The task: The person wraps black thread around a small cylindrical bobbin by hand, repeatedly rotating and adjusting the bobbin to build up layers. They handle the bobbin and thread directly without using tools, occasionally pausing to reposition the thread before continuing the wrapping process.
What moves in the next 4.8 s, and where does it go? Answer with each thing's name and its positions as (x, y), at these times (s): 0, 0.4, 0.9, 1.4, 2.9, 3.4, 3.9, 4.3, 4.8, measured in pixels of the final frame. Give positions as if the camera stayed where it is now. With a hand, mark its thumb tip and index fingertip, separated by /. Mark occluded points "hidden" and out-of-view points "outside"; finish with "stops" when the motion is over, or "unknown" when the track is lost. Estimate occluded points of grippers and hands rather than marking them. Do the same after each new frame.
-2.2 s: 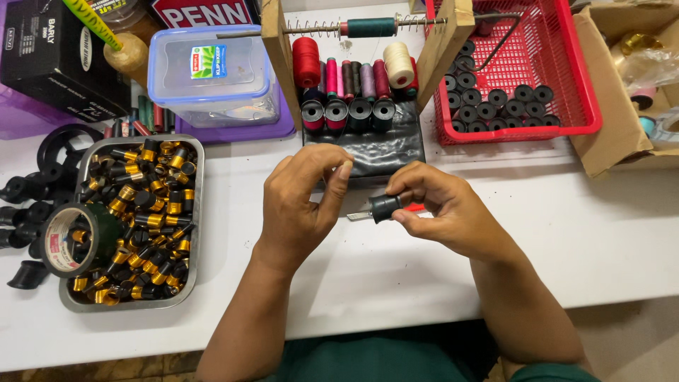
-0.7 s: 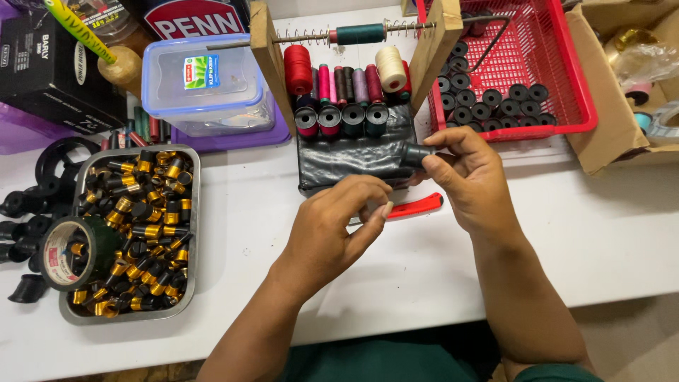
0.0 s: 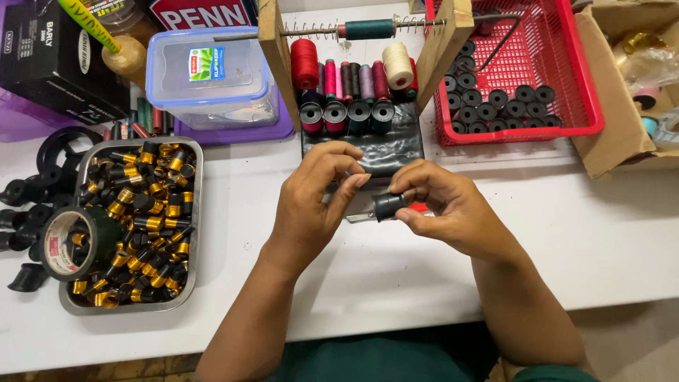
small black cylindrical bobbin: (388, 207) (411, 218) (436, 162) (434, 158) (389, 201) (388, 206) (420, 226) (456, 168) (442, 148)
left hand: (363, 172)/(358, 175) (376, 187)/(378, 179) (391, 208)/(399, 186) (394, 205)/(397, 200) (365, 178)/(362, 178) (368, 180)/(363, 181) (370, 190)/(387, 164) (388, 198)/(398, 181) (392, 203)/(399, 201)
right hand: (397, 214)/(395, 191) (421, 225)/(419, 198) (449, 169)/(449, 148) (445, 161)/(443, 143) (393, 210)/(394, 188) (393, 218)/(392, 193) (429, 238)/(426, 207) (467, 185)/(473, 157) (452, 153)/(453, 137)

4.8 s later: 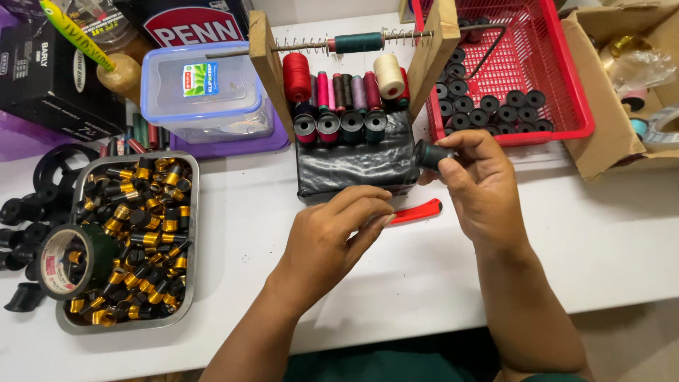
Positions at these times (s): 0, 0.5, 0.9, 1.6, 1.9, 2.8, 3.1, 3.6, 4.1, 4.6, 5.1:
small black cylindrical bobbin: (434, 156) (388, 193) (383, 210) (392, 239) (429, 216) (436, 159) (416, 168) (387, 193) (377, 207) (378, 214) (381, 217)
left hand: (386, 213)/(393, 211) (362, 199)/(360, 203) (354, 188)/(352, 189) (354, 196)/(356, 196) (377, 217)/(391, 188) (388, 224)/(396, 219) (384, 221)/(387, 222) (351, 198)/(351, 200) (345, 186)/(345, 189) (349, 184)/(347, 185) (353, 185)/(351, 187)
right hand: (444, 161)/(444, 145) (394, 205)/(396, 173) (388, 221)/(389, 191) (399, 250)/(393, 220) (438, 231)/(436, 196) (442, 168)/(443, 146) (420, 176)/(419, 155) (390, 205)/(388, 180) (383, 219)/(380, 195) (386, 222)/(382, 197) (387, 229)/(382, 206)

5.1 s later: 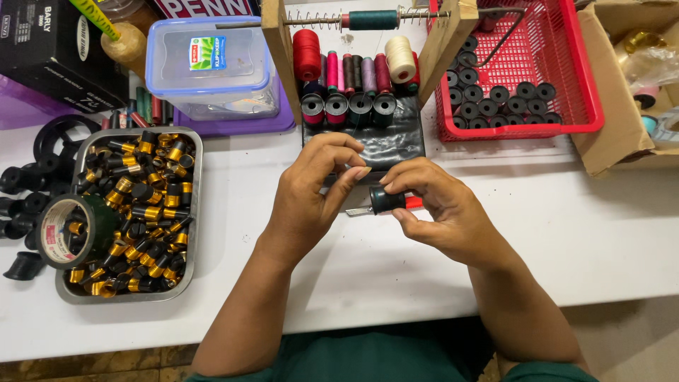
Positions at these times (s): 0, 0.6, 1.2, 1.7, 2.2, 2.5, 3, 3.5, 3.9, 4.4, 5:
small black cylindrical bobbin: (387, 199) (390, 201) (395, 203) (438, 183) (440, 149) (415, 159) (395, 185) (392, 182) (392, 185) (388, 190) (407, 170)
left hand: (362, 164)/(359, 166) (367, 167)/(364, 171) (376, 171)/(372, 175) (390, 187)/(394, 163) (394, 204)/(399, 199) (390, 194)/(394, 193) (378, 178)/(380, 178) (374, 168)/(373, 171) (373, 168)/(373, 171) (369, 166)/(370, 170) (381, 177)/(386, 171)
right hand: (392, 211)/(389, 188) (395, 215)/(392, 192) (400, 217)/(397, 192) (449, 194)/(451, 164) (452, 152)/(448, 135) (420, 166)/(419, 144) (401, 195)/(399, 166) (384, 200)/(382, 166) (384, 197)/(383, 168) (384, 202)/(374, 176) (405, 184)/(404, 158)

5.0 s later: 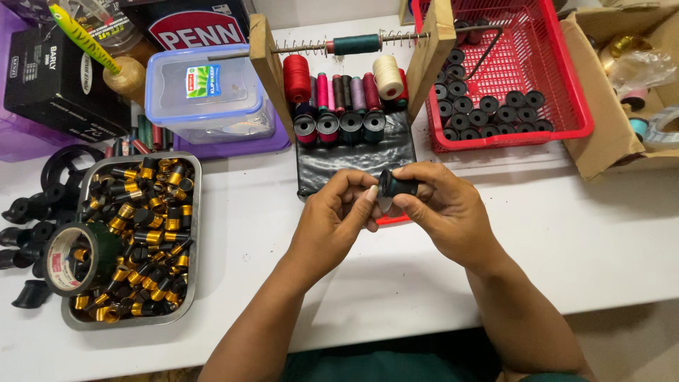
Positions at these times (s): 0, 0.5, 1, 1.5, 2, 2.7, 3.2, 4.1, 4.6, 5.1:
left hand: (372, 193)/(378, 187) (378, 202)/(384, 167) (382, 204)/(388, 170) (382, 206)/(390, 173) (380, 205)/(385, 170) (381, 197)/(386, 174) (384, 205)/(383, 174) (383, 198)/(388, 177) (373, 188)/(381, 183) (378, 195)/(379, 173)
right hand: (396, 199)/(393, 173) (400, 190)/(396, 163) (401, 179)/(396, 153) (387, 191)/(393, 154) (395, 187)/(397, 148) (389, 198)/(401, 161) (398, 207)/(397, 167) (401, 207)/(408, 155) (394, 197)/(406, 157) (389, 192)/(394, 171)

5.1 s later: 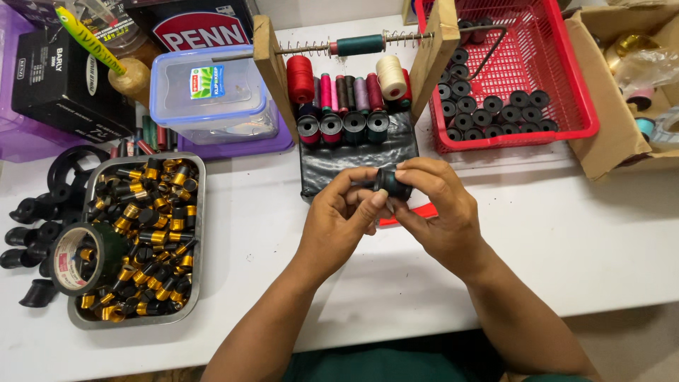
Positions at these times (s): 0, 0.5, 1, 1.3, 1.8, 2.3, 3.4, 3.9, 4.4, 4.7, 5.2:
left hand: (383, 195)/(383, 173) (387, 200)/(391, 169) (386, 203)/(385, 175) (387, 206)/(387, 173) (388, 206)/(385, 174) (383, 194)/(383, 178) (386, 199)/(383, 183) (392, 210)/(389, 178) stops
right hand: (393, 193)/(398, 171) (397, 209)/(399, 171) (395, 212)/(398, 176) (401, 210)/(399, 174) (390, 213)/(400, 166) (389, 196)/(394, 169) (398, 203)/(400, 166) (405, 204)/(403, 175) (398, 209)/(400, 171) (395, 205)/(393, 174) (395, 214)/(396, 174)

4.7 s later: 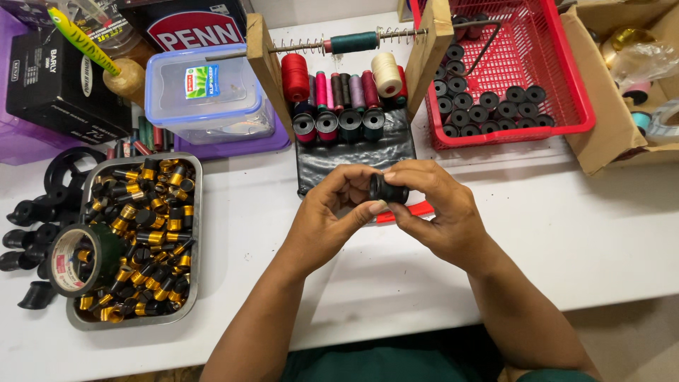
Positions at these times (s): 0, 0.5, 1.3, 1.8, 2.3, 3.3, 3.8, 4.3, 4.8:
right hand: (391, 203)/(388, 172) (391, 212)/(391, 171) (392, 205)/(388, 177) (393, 205)/(388, 168) (390, 208)/(389, 163) (400, 198)/(401, 162) (398, 202)/(397, 171) (401, 207)/(399, 166) (398, 204)/(392, 174)

